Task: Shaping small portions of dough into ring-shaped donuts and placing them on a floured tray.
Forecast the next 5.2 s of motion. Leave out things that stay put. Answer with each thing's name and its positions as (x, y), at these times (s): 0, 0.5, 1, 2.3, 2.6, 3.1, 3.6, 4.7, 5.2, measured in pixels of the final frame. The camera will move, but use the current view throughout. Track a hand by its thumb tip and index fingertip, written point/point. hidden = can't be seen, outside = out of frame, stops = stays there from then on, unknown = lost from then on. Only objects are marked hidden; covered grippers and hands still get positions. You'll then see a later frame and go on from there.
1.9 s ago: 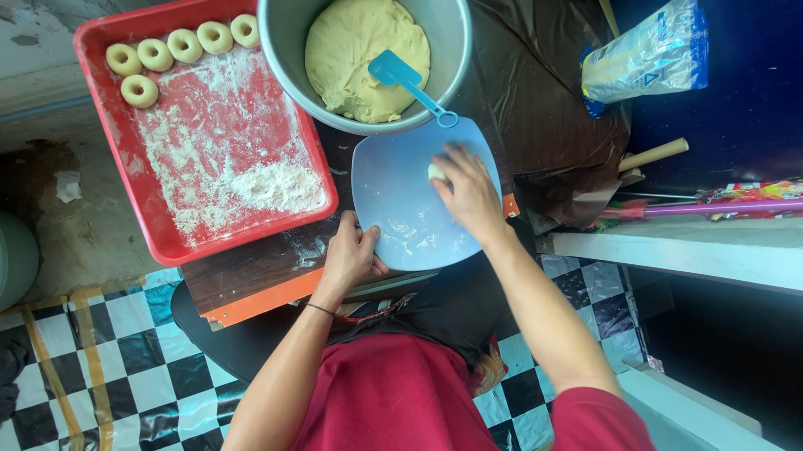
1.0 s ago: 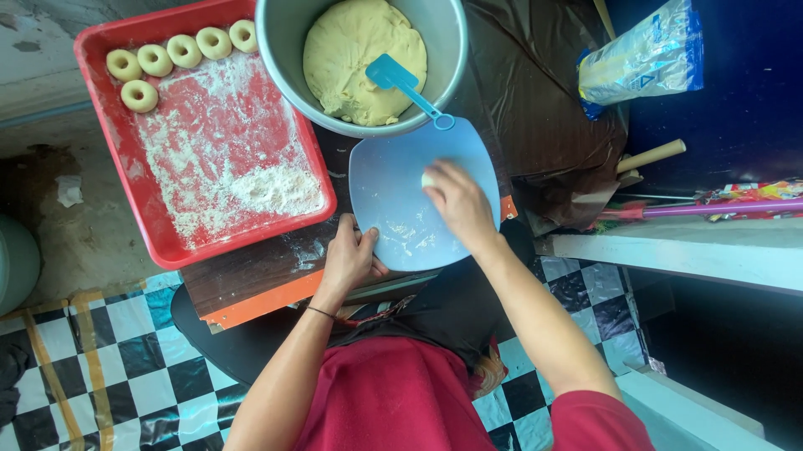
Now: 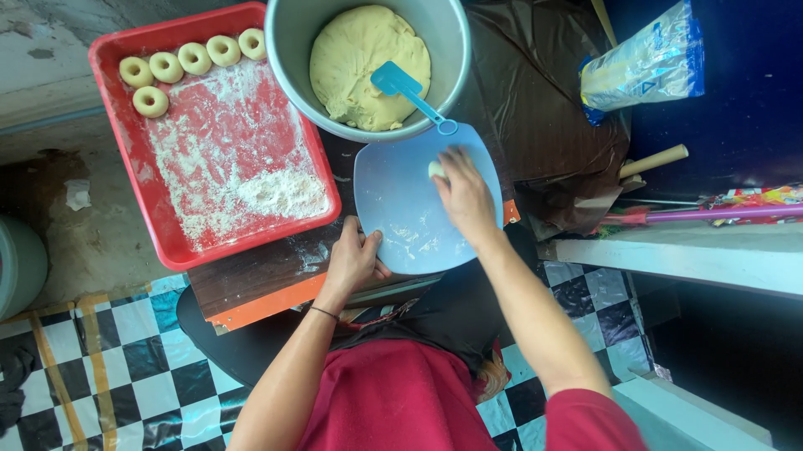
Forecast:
small dough ball: (437, 169) (433, 170) (433, 173) (429, 194) hidden hidden hidden (429, 194) (412, 234)
left hand: (375, 234)/(370, 228) (375, 233)/(369, 227) (376, 234)/(370, 229) (374, 235)/(368, 230) (374, 234)/(368, 229) (374, 233)/(370, 229) (375, 233)/(369, 228) (375, 237)/(369, 229) (411, 243)/(419, 221)
right hand: (433, 177)/(437, 155) (426, 172)/(427, 149) (425, 172)/(427, 150) (428, 202)/(419, 184) (413, 181)/(413, 155) (405, 178)/(404, 157) (408, 181)/(407, 156) (425, 190)/(422, 178) (453, 234)/(437, 228)

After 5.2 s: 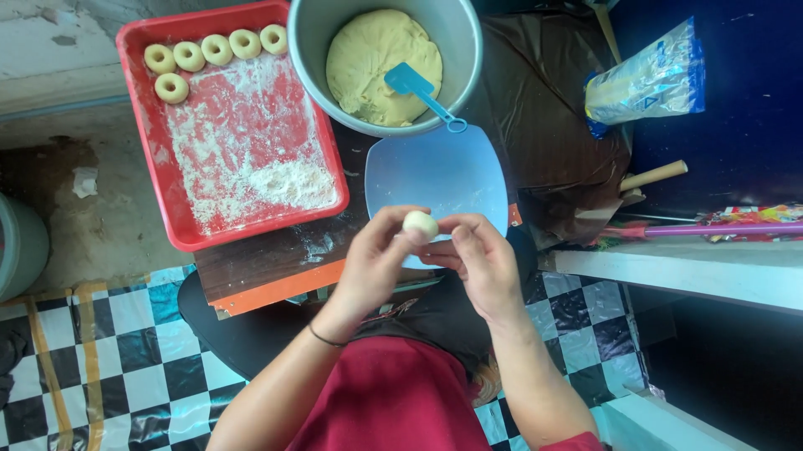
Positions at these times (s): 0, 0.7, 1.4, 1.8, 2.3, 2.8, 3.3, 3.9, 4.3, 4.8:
small dough ball: (419, 227) (418, 247) (406, 257) (356, 235) (368, 244) (370, 231) (370, 236) (370, 245) (391, 239) (443, 170)
tiny dough scrap: hidden hidden (435, 250) (465, 136) (400, 80) hidden hidden hidden hidden hidden
left hand: (419, 234)/(426, 214) (431, 266)/(422, 231) (417, 256)/(418, 249) (343, 228)/(355, 216) (366, 246)/(384, 216) (380, 233)/(387, 211) (391, 235)/(393, 226) (384, 239)/(397, 231) (389, 224)/(398, 188) (382, 230)/(374, 215)
right hand: (458, 229)/(442, 224) (433, 257)/(427, 233) (429, 255)/(429, 246) (465, 136)/(468, 124) (402, 114)/(399, 74) (392, 224)/(379, 203) (421, 205)/(418, 209) (419, 107)/(402, 86) (407, 239)/(396, 228) (430, 197)/(435, 165)

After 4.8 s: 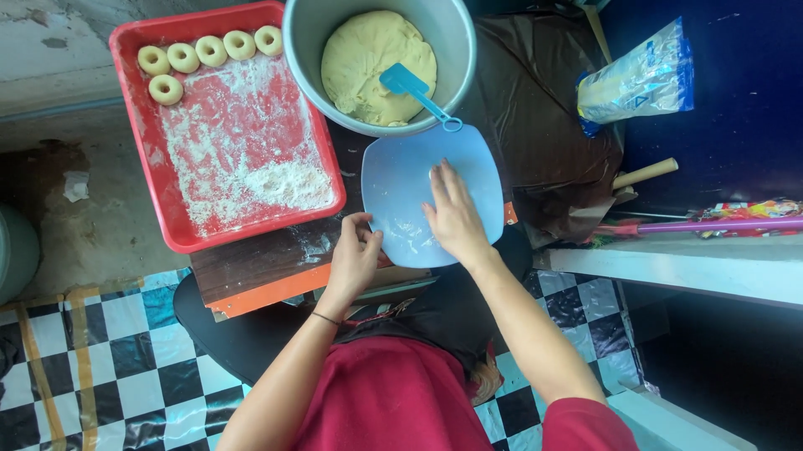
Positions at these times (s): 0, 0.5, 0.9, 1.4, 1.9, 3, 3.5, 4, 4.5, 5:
small dough ball: (438, 173) hidden hidden hidden (427, 193) (428, 181) hidden hidden hidden hidden
right hand: (425, 200)/(430, 169) (425, 208)/(416, 188) (418, 208)/(409, 189) (423, 211)/(412, 193) (426, 202)/(419, 182) (426, 182)/(424, 159) (411, 187)/(406, 166) (415, 186)/(414, 166) (410, 196)/(403, 174) (401, 201)/(397, 179)

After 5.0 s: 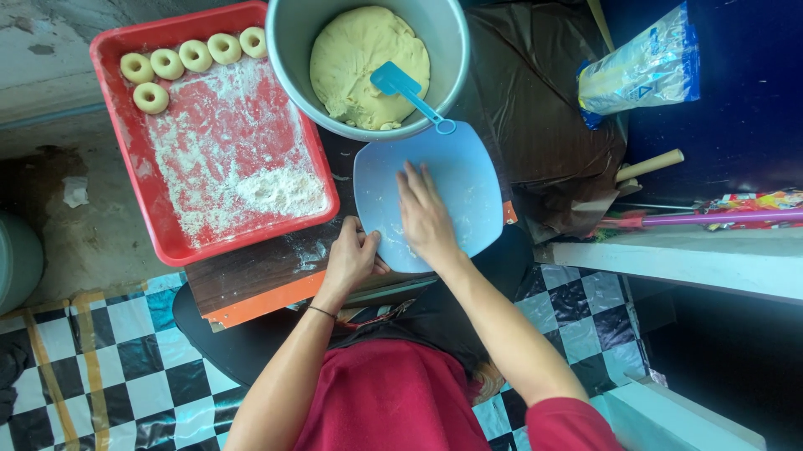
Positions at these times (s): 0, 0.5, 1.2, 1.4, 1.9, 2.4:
right hand: (400, 199)/(395, 176) (401, 205)/(396, 177) (424, 212)/(416, 190) (419, 175)/(420, 151) stops

